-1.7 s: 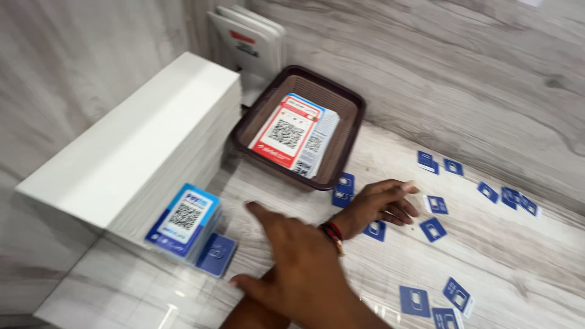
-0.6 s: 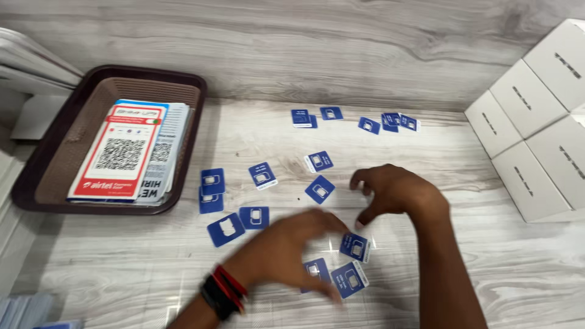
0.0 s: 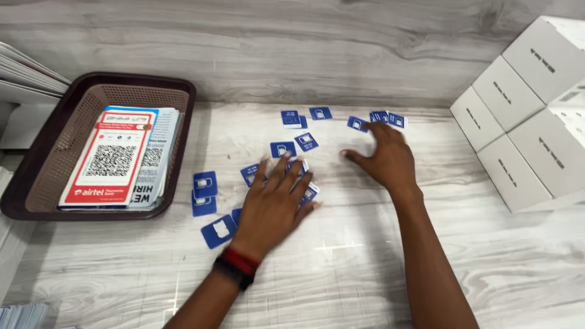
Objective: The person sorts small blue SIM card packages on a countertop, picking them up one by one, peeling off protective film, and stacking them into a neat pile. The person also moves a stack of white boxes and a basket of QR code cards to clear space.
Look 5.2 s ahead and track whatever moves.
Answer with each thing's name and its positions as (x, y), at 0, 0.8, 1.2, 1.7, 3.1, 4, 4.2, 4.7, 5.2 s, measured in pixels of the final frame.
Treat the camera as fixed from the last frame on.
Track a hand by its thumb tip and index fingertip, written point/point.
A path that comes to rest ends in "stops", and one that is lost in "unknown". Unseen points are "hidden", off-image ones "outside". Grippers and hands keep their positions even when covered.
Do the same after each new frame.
blue SIM card: (218, 231) (262, 215) (247, 290) stops
stack of blue SIM cards: hidden (294, 163) (295, 161) (284, 166) (304, 169) (302, 172) (301, 174) (294, 179) (294, 183)
blue SIM card: hidden hidden (297, 173) (289, 184) stops
left hand: (319, 204)/(309, 171) (302, 192)/(278, 139) (292, 190)/(273, 138) (288, 188)/(267, 145) (267, 199)/(267, 155) (271, 199)/(275, 177) (289, 201)/(275, 164) (274, 201)/(279, 168) (280, 203)/(278, 169)
right hand: (342, 157)/(366, 127) (307, 161)/(304, 141) (308, 165)/(318, 140) (302, 176)/(299, 152) (313, 189)/(304, 156) (313, 187)/(298, 163) (313, 190)/(297, 164) (304, 195)/(291, 170) (305, 194)/(293, 171)

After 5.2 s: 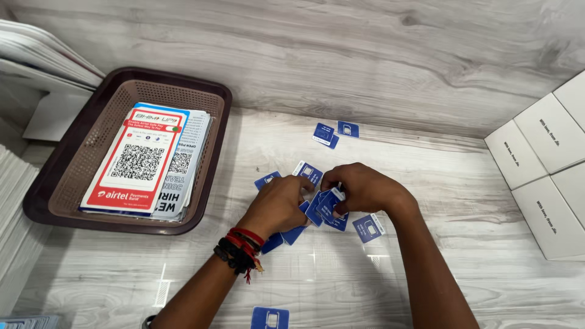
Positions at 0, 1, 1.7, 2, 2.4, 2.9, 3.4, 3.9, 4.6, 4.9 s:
stack of blue SIM cards: (324, 205) (318, 183) (309, 172) (313, 170) (296, 167) (296, 175) (307, 169) (311, 170) (306, 169) (304, 171)
left hand: (309, 225)/(308, 187) (310, 185)/(315, 190) (293, 158)/(313, 161) (297, 161)/(316, 159) (290, 160)/(304, 153) (294, 156)/(313, 144) (296, 155)/(314, 149) (302, 165)/(308, 144) (295, 162)/(305, 142) (291, 161)/(305, 148)
right hand: (336, 218)/(324, 192) (328, 187)/(326, 174) (321, 169)/(318, 157) (320, 167)/(320, 153) (300, 163)/(308, 159) (294, 204)/(291, 142) (299, 198)/(306, 126) (304, 195)/(315, 119) (310, 192)/(321, 116) (307, 196)/(319, 119)

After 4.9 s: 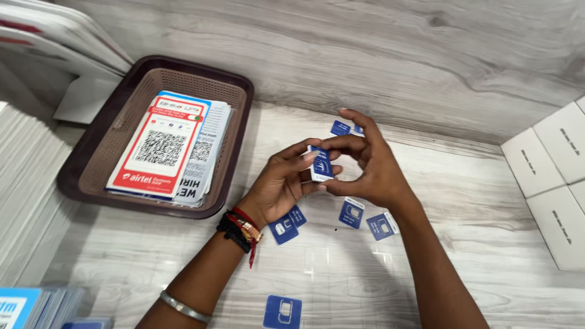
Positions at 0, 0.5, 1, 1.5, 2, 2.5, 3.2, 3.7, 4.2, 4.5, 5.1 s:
blue SIM card: (282, 312) (282, 312) (282, 312) (282, 312) (282, 312) (282, 312) (279, 306) (300, 305) (356, 205) (355, 208) (376, 185)
stack of blue SIM cards: (322, 164) (285, 181) outside outside outside outside stops
small stack of blue SIM cards: (284, 228) (284, 228) (284, 228) (284, 228) (284, 228) (284, 228) (284, 228) (294, 220) (285, 235) (287, 233) (331, 196)
blue SIM card: (351, 213) (351, 213) (351, 213) (351, 213) (351, 213) (351, 213) (351, 213) (351, 213) (345, 208) (341, 211) (358, 195)
left hand: (310, 152)/(324, 141) (276, 134)/(302, 133) (296, 149)/(310, 144) (305, 148)/(317, 147) (309, 153)/(319, 146) (312, 156)/(319, 150) (320, 167)/(320, 154) (279, 231)/(285, 204) (279, 235)/(278, 222) (283, 230)/(282, 219) (338, 203)/(331, 181)
right hand: (324, 188)/(340, 111) (282, 210)/(296, 141) outside/(74, 315) outside/(51, 318) outside/(52, 320) outside/(54, 306) outside/(271, 283) (315, 318)/(296, 287) (355, 226)/(355, 189) (349, 229)/(348, 197) (362, 197)/(358, 185)

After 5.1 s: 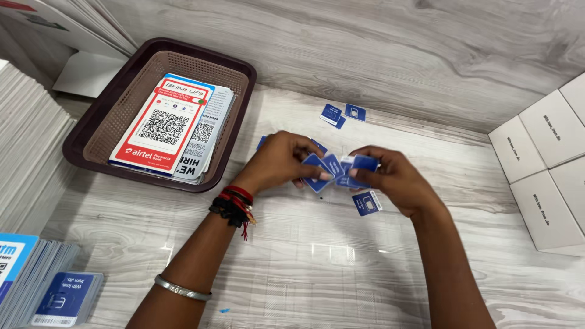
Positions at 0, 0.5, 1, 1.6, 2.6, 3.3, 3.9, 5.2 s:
small stack of blue SIM cards: (320, 172) (332, 170) (332, 173) (333, 168) (312, 147) (282, 140) (283, 151) (296, 164)
blue SIM card: (367, 203) (367, 203) (367, 203) (367, 203) (368, 201) (374, 213) (370, 218) (360, 172)
blue SIM card: (263, 143) (263, 143) (263, 143) (263, 143) (263, 143) (286, 147) (285, 157) hidden
left hand: (326, 179)/(321, 159) (339, 192)/(337, 159) (344, 181)/(329, 172) (347, 160)/(334, 166) (314, 131)/(323, 127) (282, 145)/(279, 128) (274, 164)/(277, 142) (297, 186)/(286, 169)
right hand: (349, 176)/(346, 165) (345, 169)/(345, 159) (346, 176)/(342, 165) (353, 166)/(353, 164) (368, 205)/(363, 171) (365, 202)/(359, 187) (376, 226)/(372, 212) (360, 188)/(369, 142)

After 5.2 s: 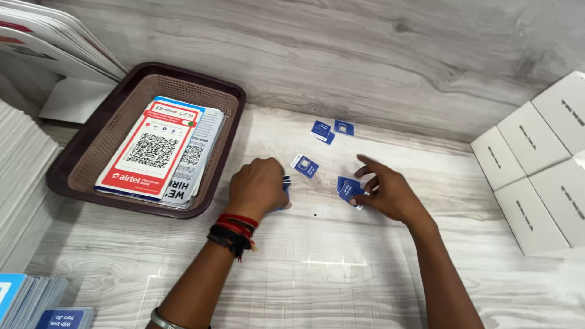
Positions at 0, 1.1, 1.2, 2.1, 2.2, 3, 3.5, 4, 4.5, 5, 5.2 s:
small stack of blue SIM cards: (286, 185) (313, 181) (314, 181) (314, 183) (315, 185) (326, 191) (322, 190) (318, 185) (324, 173) (96, 321) outside
left hand: (288, 206)/(276, 190) (302, 154)/(319, 162) (305, 156)/(323, 162) (321, 178)/(318, 156) (319, 175)/(321, 155) (322, 181)/(321, 148) (318, 181)/(320, 145) (313, 170)/(320, 143) (288, 148)/(321, 149) (315, 160)/(333, 159) (323, 164)/(338, 162)
right hand: (351, 205)/(357, 159) (315, 186)/(316, 170) (311, 187)/(315, 169) (309, 208)/(324, 139) (312, 209)/(328, 139) (321, 222)/(342, 134) (322, 216)/(340, 137) (323, 211)/(337, 142) (325, 198)/(340, 144) outside/(87, 300) outside/(51, 316)

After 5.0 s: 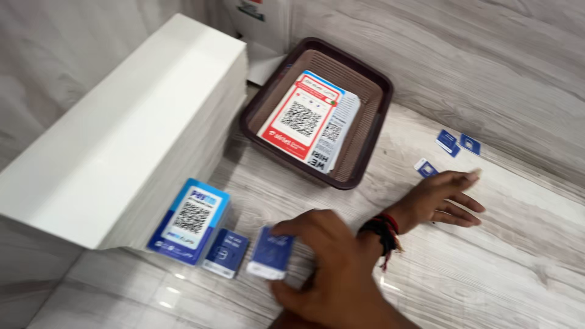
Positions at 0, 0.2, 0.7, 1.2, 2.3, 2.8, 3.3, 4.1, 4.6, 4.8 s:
blue SIM card with white text: (446, 140) (446, 140) (446, 140) (446, 140) (440, 156) (441, 188) (438, 193) (441, 195) (443, 201) (450, 202)
blue SIM card: (470, 143) (470, 143) (470, 143) (470, 143) (456, 156) (456, 176) (463, 196) (462, 207) (461, 218) (465, 229)
small stack of blue SIM cards: (271, 253) (241, 252) (234, 253) (233, 254) (216, 248) stops
blue SIM card: (426, 168) (426, 168) (426, 168) (426, 168) (428, 176) (429, 182) (423, 189) (423, 194) (426, 196) (428, 197)
left hand: (471, 177)/(475, 181) (479, 184)/(478, 186) (491, 193)/(481, 188) (490, 195)/(479, 190) (442, 196)/(426, 174) (436, 193)/(438, 168) (439, 199)/(436, 182) (441, 210)/(443, 187) (451, 212)/(457, 189) (449, 212)/(455, 188)
right hand: (278, 282)/(279, 234) (243, 278)/(245, 235) (232, 281)/(245, 234) (231, 287)/(243, 230) (448, 169)/(452, 154) (448, 203)/(451, 183) (452, 212)/(456, 175) (451, 218)/(449, 186) (452, 219)/(451, 199) (462, 218)/(457, 207)

